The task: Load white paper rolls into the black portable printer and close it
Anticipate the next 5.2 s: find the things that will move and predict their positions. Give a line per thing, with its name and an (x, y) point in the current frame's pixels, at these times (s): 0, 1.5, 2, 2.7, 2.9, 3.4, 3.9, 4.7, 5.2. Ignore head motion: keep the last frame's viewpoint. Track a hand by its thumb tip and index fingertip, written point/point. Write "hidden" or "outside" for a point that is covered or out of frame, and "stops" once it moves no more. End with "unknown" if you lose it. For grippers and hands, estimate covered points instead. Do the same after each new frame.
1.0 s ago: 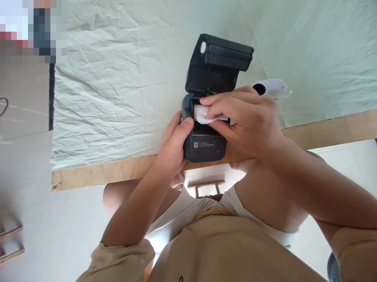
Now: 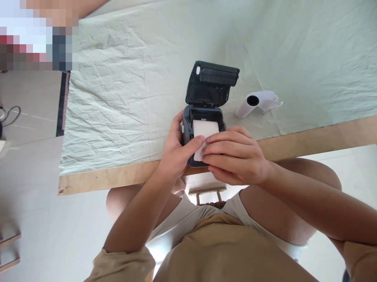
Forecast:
white paper roll with narrow core: (206, 132) (212, 151) (207, 142) (228, 126) (331, 64) (299, 90) (291, 91) stops
white paper roll with wide black core: (248, 106) (248, 106) (248, 106) (248, 106) (248, 106) (248, 106) (248, 106) (259, 97) (213, 123)
left hand: (206, 130)/(191, 112) (184, 110)/(195, 121) (182, 113)/(189, 128) (191, 115)/(201, 129) (187, 114)/(200, 127) (189, 109)/(201, 128) (187, 112)/(200, 126) (189, 110)/(200, 127) (203, 119)/(203, 124)
right hand: (207, 158)/(206, 165) (215, 138)/(236, 134) (225, 128)/(246, 132) (238, 119)/(227, 112) (317, 50)/(330, 53) (272, 101)/(284, 85) (247, 110)/(246, 91) (253, 96)/(251, 76) (221, 121)/(212, 127)

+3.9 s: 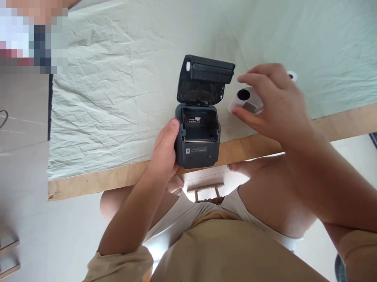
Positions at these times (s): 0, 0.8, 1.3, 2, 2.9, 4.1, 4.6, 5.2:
white paper roll with wide black core: (240, 100) (249, 93) (202, 122) (200, 133) (201, 154) (202, 127) (200, 126) (248, 92)
left hand: (176, 111)/(191, 125) (177, 109)/(191, 126) (191, 118)/(194, 123) (203, 137)/(182, 108) (194, 121)/(195, 122) (174, 111)/(184, 127) (176, 110)/(183, 130) (175, 111)/(182, 124)
right hand: (238, 107)/(236, 87) (244, 93)/(241, 71) (211, 120)/(202, 126) (223, 121)/(219, 104) (207, 138)/(200, 108) (209, 109)/(213, 116) (203, 131)/(200, 122) (223, 92)/(239, 100)

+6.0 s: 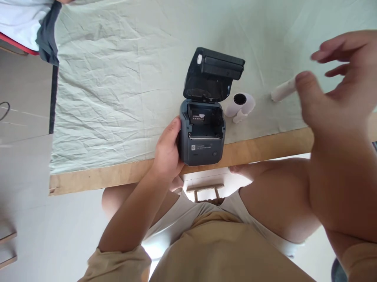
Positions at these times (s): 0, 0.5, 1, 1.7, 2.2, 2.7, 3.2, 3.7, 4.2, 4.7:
white paper roll with narrow core: (285, 90) (287, 86) (276, 93) (261, 108) (208, 124) (204, 131) (205, 132) (208, 151) (210, 146) (207, 139)
left hand: (181, 111)/(189, 122) (180, 111)/(186, 123) (176, 107)/(189, 125) (197, 116)/(197, 124) (197, 118)/(197, 123) (201, 124)/(194, 117) (209, 135)/(194, 115) (201, 120)/(196, 116) (187, 110)/(197, 116) (180, 111)/(188, 124)
right hand: (277, 84)/(290, 57) (268, 102)/(280, 72) (264, 98)/(262, 81) (242, 122)/(247, 92) (214, 120)/(211, 127) (204, 158)/(203, 154) (239, 107)/(234, 69) (213, 135)/(239, 136) (211, 130)/(234, 134) (223, 125)/(243, 126)

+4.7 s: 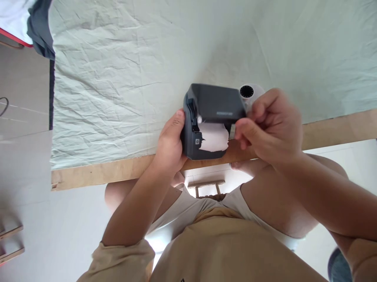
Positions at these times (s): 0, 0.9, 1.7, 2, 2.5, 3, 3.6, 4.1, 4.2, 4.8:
white paper roll with narrow core: (213, 132) (342, 43) (299, 72) stops
white paper roll with wide black core: (247, 95) (247, 95) (247, 95) (245, 96) (233, 110) (220, 114) (209, 121) (213, 142) stops
left hand: (184, 103)/(192, 117) (180, 101)/(190, 115) (181, 99)/(193, 112) (184, 99)/(194, 115) (203, 110)/(201, 115) (202, 113)/(203, 114) (213, 126)/(197, 111) (212, 129)/(200, 111) (211, 123)/(200, 109) (183, 99)/(198, 108)
right hand: (231, 118)/(250, 119) (309, 46)/(320, 44) (236, 105)/(239, 79) (233, 108)/(237, 88) (224, 118)/(235, 109) (217, 112)/(212, 117) (216, 145)/(214, 132) (234, 109)/(227, 81) (217, 123)/(208, 95) (213, 123)/(207, 94)

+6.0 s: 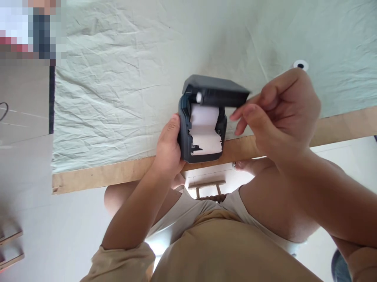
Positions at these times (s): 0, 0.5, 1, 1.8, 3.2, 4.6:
white paper roll with narrow core: (297, 68) (297, 68) (297, 68) (297, 68) (316, 72) (213, 127)
white paper roll with wide black core: (205, 118) (210, 120) (307, 65) (267, 93) (252, 84) (252, 84)
left hand: (178, 105)/(193, 116) (183, 102)/(198, 123) (179, 108)/(191, 120) (182, 105)/(192, 118) (194, 105)/(201, 119) (199, 110)/(202, 116)
right hand: (237, 108)/(254, 111) (209, 119)/(210, 124) (338, 62)/(261, 72) (243, 95)/(252, 91) (279, 90)/(315, 34) (221, 132)/(224, 148)

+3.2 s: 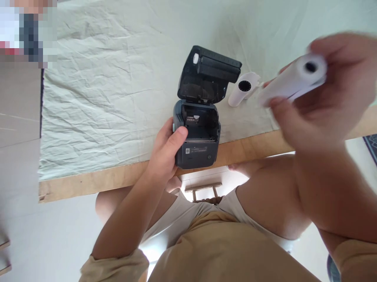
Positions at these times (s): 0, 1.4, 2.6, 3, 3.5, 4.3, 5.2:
white paper roll with narrow core: (293, 81) (201, 134) (199, 135) (198, 149) (199, 149) (200, 151) (308, 69)
left hand: (179, 113)/(190, 125) (184, 117)/(190, 122) (206, 140)/(189, 123) (203, 141)/(184, 119) (190, 120)/(188, 116) (176, 113)/(177, 132) (177, 111)/(188, 127)
right hand: (263, 96)/(291, 45) (209, 137)/(211, 154) (228, 114)/(234, 71) (209, 136)/(205, 107) (203, 133)/(199, 101) (207, 142)/(206, 114) (287, 73)/(237, 71)

